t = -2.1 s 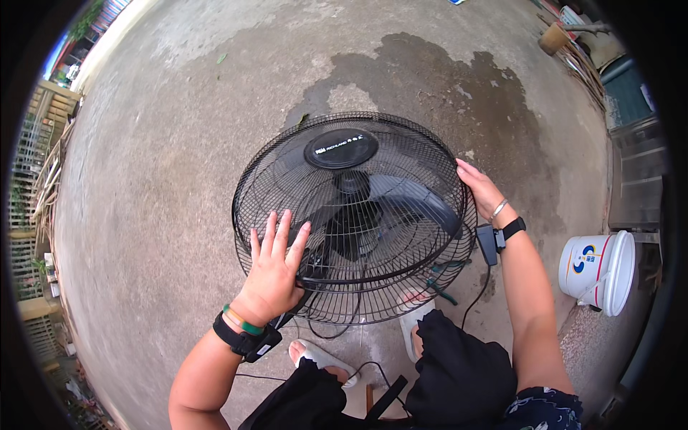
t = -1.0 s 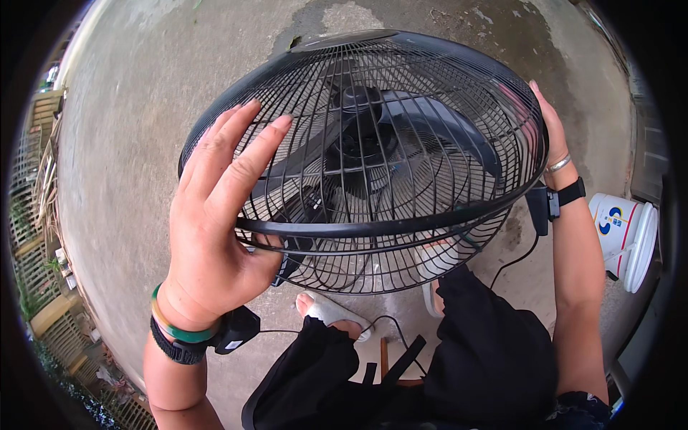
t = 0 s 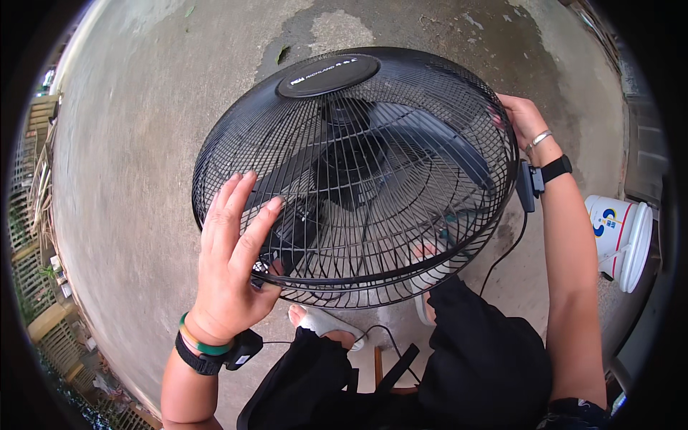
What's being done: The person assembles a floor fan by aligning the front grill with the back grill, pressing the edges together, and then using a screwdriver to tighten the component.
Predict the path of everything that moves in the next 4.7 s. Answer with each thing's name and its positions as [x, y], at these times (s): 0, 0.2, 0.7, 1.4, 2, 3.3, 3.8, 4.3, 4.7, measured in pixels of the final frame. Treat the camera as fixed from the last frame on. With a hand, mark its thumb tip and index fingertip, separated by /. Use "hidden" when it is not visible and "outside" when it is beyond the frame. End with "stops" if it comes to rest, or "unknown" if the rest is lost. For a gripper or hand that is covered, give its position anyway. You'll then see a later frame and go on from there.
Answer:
black wire front fan grill with rim ring: [349, 159] [350, 159] [335, 111] [336, 101] [336, 101] [338, 172] [330, 168] [322, 160] [323, 158]
left hand: [268, 269]/[281, 202] [289, 301]/[269, 217] [240, 235]/[234, 203] [319, 218]/[332, 166] [271, 181]/[269, 171] [290, 289]/[289, 251] [335, 315]/[308, 239] [334, 310]/[330, 242] [190, 156]/[203, 173]
right hand: [492, 95]/[486, 101] [490, 98]/[482, 92] [503, 126]/[503, 108] [431, 250]/[410, 210] [468, 230]/[438, 219] [458, 266]/[410, 258] [468, 265]/[415, 262] [471, 180]/[440, 163] [467, 193]/[438, 165]

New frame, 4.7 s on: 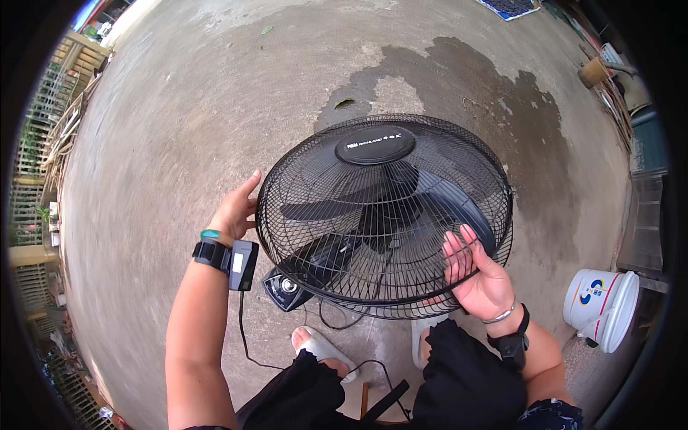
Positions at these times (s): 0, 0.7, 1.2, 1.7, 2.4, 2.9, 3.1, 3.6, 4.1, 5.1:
black wire front fan grill with rim ring: [382, 204] [378, 207] [379, 227] [385, 215] stops
left hand: [261, 166]/[258, 184] [277, 156]/[283, 171] [285, 154]/[296, 162] [284, 167]/[294, 176] [285, 164]/[290, 175] [266, 166]/[282, 181] [272, 163]/[281, 180] [281, 164]/[281, 176] [278, 155]/[281, 163] [269, 177]/[276, 178]
right hand: [482, 250]/[465, 227] [512, 227]/[503, 230] [543, 240]/[530, 231] [519, 260]/[512, 259] [508, 270]/[506, 274] [508, 269]/[498, 264] [508, 269]/[507, 255] [518, 242]/[516, 234] [516, 247]/[519, 244] [513, 240]/[518, 233]

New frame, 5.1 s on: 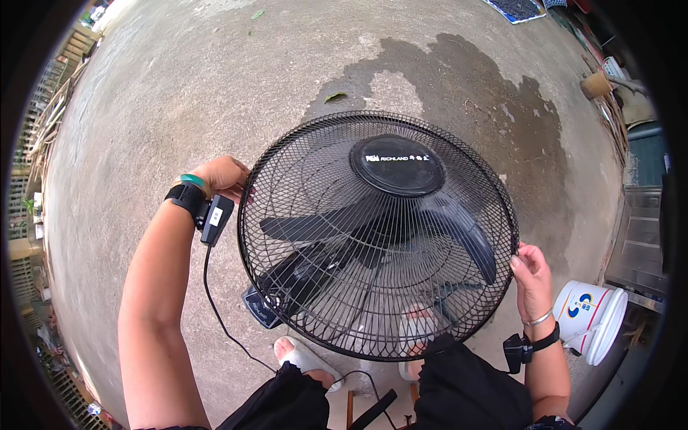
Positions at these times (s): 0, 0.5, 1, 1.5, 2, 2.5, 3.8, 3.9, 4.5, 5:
black wire front fan grill with rim ring: [381, 229] [381, 228] [381, 230] [384, 227] [370, 219] [377, 203] [432, 122] [434, 120] [455, 108] [453, 110]
left hand: [246, 182]/[253, 183] [247, 181]/[252, 178] [244, 184]/[248, 181] [248, 173]/[252, 176] [254, 166]/[256, 167] [259, 162]/[259, 167] [274, 109]/[268, 84] [272, 107]/[267, 83] [302, 55]/[294, 27] [270, 54]/[277, 33]
right hand: [512, 262]/[518, 253] [510, 261]/[518, 250] [516, 261]/[523, 251] [525, 243]/[523, 238] [523, 233]/[523, 234] [437, 329]/[442, 276] [559, 179]/[558, 138] [560, 179]/[559, 135] [568, 165]/[573, 129] [570, 171]/[577, 141]

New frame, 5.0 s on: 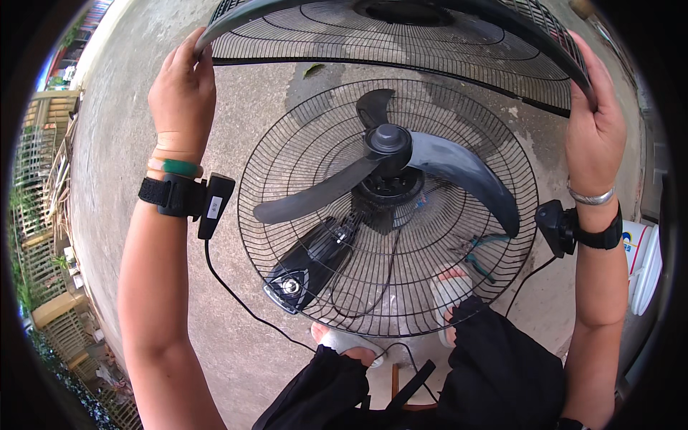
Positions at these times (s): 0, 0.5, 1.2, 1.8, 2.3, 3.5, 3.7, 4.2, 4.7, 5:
black wire front fan grill with rim ring: [400, 34] [381, 40] [375, 83] [367, 185] [390, 187] [386, 161] [385, 157] [379, 180] [394, 199] [394, 194]
left hand: [205, 55]/[203, 33] [187, 111]/[178, 85] [192, 154]/[178, 138] [223, 192]/[204, 166] [226, 171]/[244, 178] [230, 167]/[245, 148] [230, 139]/[253, 142] [231, 120]/[254, 133] [244, 144]/[259, 149] [251, 137]/[258, 144]
right hand: [577, 79]/[572, 39] [594, 100]/[583, 50] [600, 98]/[584, 47] [534, 201]/[533, 178] [478, 280]/[482, 260] [522, 107]/[504, 113] [511, 102]/[491, 107] [550, 119]/[524, 124] [551, 210]/[545, 189] [540, 224]/[543, 196]

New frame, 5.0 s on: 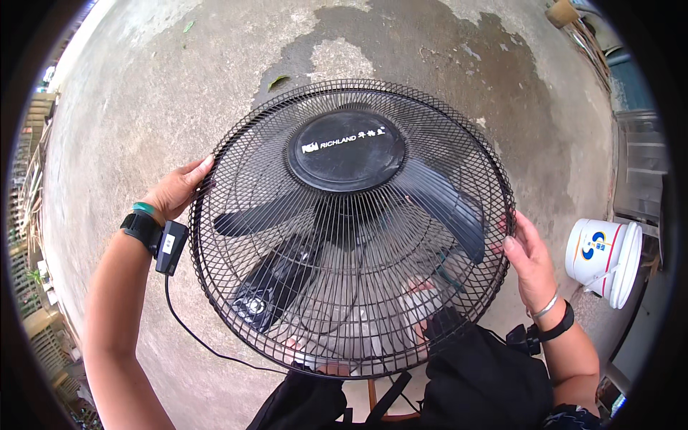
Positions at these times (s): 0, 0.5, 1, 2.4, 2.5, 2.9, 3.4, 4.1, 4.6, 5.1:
left hand: [211, 160]/[219, 165] [209, 219]/[215, 212] [213, 232]/[214, 220] [208, 214]/[207, 207] [204, 214]/[209, 210] [205, 210]/[216, 207] [211, 213]/[206, 211] [219, 205]/[206, 207] [219, 203]/[206, 196] [212, 201]/[202, 193]
right hand: [504, 243]/[507, 212] [497, 244]/[503, 215] [512, 189]/[497, 189] [513, 178]/[493, 165] [513, 177]/[493, 165] [509, 173]/[490, 163] [504, 179]/[488, 165] [498, 182]/[488, 166] [503, 206]/[496, 186] [500, 212]/[489, 202]

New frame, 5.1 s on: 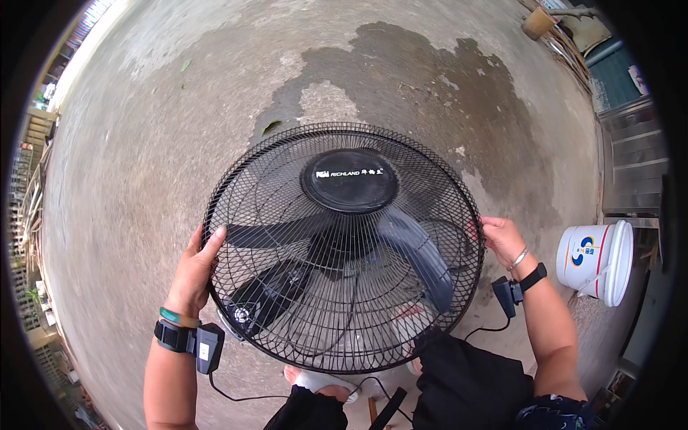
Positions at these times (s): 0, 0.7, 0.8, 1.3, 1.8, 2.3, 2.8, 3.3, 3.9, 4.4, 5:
black wire front fan grill with rim ring: [345, 240] [349, 244] [352, 248] [358, 242] [363, 252] [352, 245] [348, 213] [361, 215] [366, 218] [366, 238] [362, 236]
left hand: [220, 230]/[208, 224] [197, 261]/[218, 253] [201, 273]/[223, 264] [203, 281]/[212, 273] [242, 332]/[258, 321] [277, 331]/[289, 324] [273, 326]/[230, 299] [248, 270]/[255, 267] [232, 276]/[238, 275] [237, 335]/[243, 321] [235, 322]/[245, 317]
right hand: [481, 229]/[471, 221] [479, 232]/[470, 223] [477, 231]/[469, 223] [466, 235]/[460, 231] [466, 236]/[460, 230] [469, 233]/[463, 229] [473, 234]/[466, 230] [475, 236]/[467, 231] [476, 198]/[459, 198] [481, 222]/[466, 215] [473, 219]/[460, 214]

